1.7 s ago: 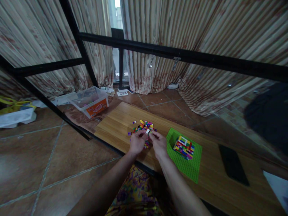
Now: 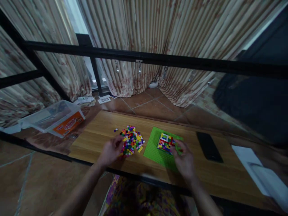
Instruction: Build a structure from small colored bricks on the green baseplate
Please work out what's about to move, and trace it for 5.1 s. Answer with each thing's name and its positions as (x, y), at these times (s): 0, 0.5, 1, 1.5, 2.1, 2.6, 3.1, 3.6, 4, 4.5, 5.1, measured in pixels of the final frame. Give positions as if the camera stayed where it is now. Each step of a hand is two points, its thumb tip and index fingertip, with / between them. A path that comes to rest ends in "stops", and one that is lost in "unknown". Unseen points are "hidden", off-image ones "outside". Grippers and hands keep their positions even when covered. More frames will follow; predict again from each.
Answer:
green baseplate with brick structure: (164, 148) (168, 154) (170, 158) (163, 155) (166, 155) stops
long yellow brick: hidden (139, 160) (138, 162) (122, 158) (126, 154) stops
left hand: (123, 141)/(125, 140) (138, 162)/(141, 160) (137, 166)/(141, 164) (120, 162)/(124, 156) (125, 157)/(128, 153) (127, 156)/(130, 153) stops
right hand: (172, 146)/(173, 140) (168, 153)/(170, 140) (167, 160)/(178, 149) (160, 157)/(169, 145) (140, 150)/(143, 146) (137, 148)/(137, 143) (135, 141)/(134, 142) (132, 137)/(131, 137) (136, 136)/(134, 134) (133, 137)/(133, 136) (132, 140)/(130, 140)

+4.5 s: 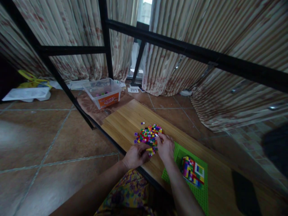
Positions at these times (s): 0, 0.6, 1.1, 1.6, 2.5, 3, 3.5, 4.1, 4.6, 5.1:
long yellow brick: (149, 150) (149, 150) (149, 150) (150, 150) (149, 149) (149, 147) (148, 146) (149, 147) (145, 145) (145, 145)
pink brick: hidden hidden hidden hidden hidden (174, 148) (208, 176) (218, 178) (218, 182) (219, 182)
left hand: (148, 152)/(152, 151) (148, 152)/(152, 151) (148, 153)/(152, 152) (148, 152)/(151, 152) (148, 151)/(151, 149) (148, 150)/(150, 146) (149, 150)/(150, 146) (151, 150)/(152, 147) (190, 156)/(192, 158) (190, 156)/(190, 158)
right hand: (159, 137)/(157, 136) (156, 139)/(153, 138) (155, 137)/(149, 134) (160, 134)/(155, 133) (161, 130)/(159, 130) (177, 150)/(174, 147) (208, 179)/(208, 174) (222, 181)/(215, 176) (223, 187)/(214, 181) (223, 187)/(214, 182)

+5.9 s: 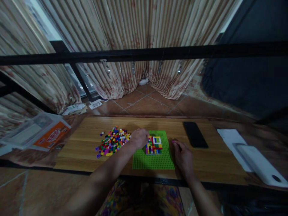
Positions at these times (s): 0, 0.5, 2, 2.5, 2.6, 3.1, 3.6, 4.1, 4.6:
green baseplate with brick structure: (153, 149) (153, 149) (151, 151) (152, 150) (151, 150) (149, 151) (147, 152) stops
pink brick: (173, 142) (159, 139) (149, 137) hidden hidden hidden hidden hidden hidden
yellow brick: (124, 147) (124, 147) (124, 147) (124, 147) (124, 147) (124, 147) (125, 147) (126, 147) (151, 146)
left hand: (146, 137)/(148, 139) (140, 144)/(143, 135) (146, 147)/(148, 139) (148, 148)/(148, 138) (148, 148)/(148, 138) (138, 160)/(141, 152) (121, 163)/(127, 159) stops
right hand: (174, 143)/(172, 142) (162, 140)/(159, 139) (151, 138)/(150, 137) (149, 136)/(149, 137) (149, 136)/(149, 137) (142, 140)/(142, 137) (126, 150)/(126, 145) (129, 148)/(125, 144) (153, 149)/(151, 145)

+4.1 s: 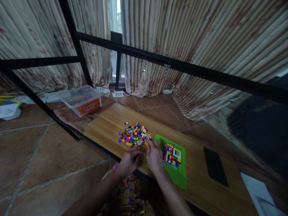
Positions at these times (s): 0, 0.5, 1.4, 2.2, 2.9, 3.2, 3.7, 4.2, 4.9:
yellow brick: (147, 143) (172, 155) (173, 149) (172, 149) (171, 146) stops
right hand: (149, 146)/(146, 141) (174, 158)/(171, 153) (172, 151)/(173, 149) (175, 149)/(174, 148) (173, 148)/(172, 149) (173, 148)/(172, 150) (174, 149)/(173, 150) (174, 152)/(173, 151) (172, 153)/(172, 151)

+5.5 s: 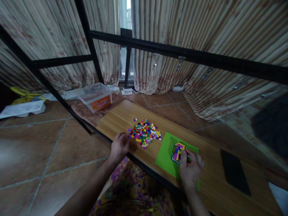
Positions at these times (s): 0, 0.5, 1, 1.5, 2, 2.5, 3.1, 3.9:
purple brick: (130, 136) (134, 137) (177, 147) (180, 145) stops
left hand: (130, 139)/(131, 136) (134, 139)/(135, 137) (177, 147)/(178, 150) (183, 147)/(183, 149) (183, 145)/(180, 148) stops
right hand: (184, 153)/(185, 151) (198, 157)/(195, 152) (200, 156)/(192, 152) (200, 155)/(191, 152) (198, 155)/(192, 152) stops

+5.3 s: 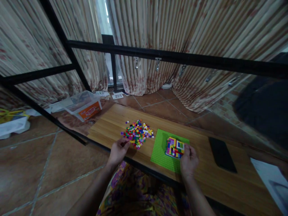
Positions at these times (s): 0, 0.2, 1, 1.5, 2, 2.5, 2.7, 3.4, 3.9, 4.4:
small yellow brick: hidden hidden hidden (161, 140) (169, 140) (169, 139) hidden hidden hidden hidden
left hand: (130, 142)/(130, 142) (131, 144)/(132, 142) (132, 143)/(131, 143) (159, 141)/(162, 143) (170, 141)/(170, 143) (172, 141)/(170, 141) (168, 138)/(169, 141) (170, 140)/(170, 140) (167, 140)/(168, 144) (121, 137)/(121, 137)

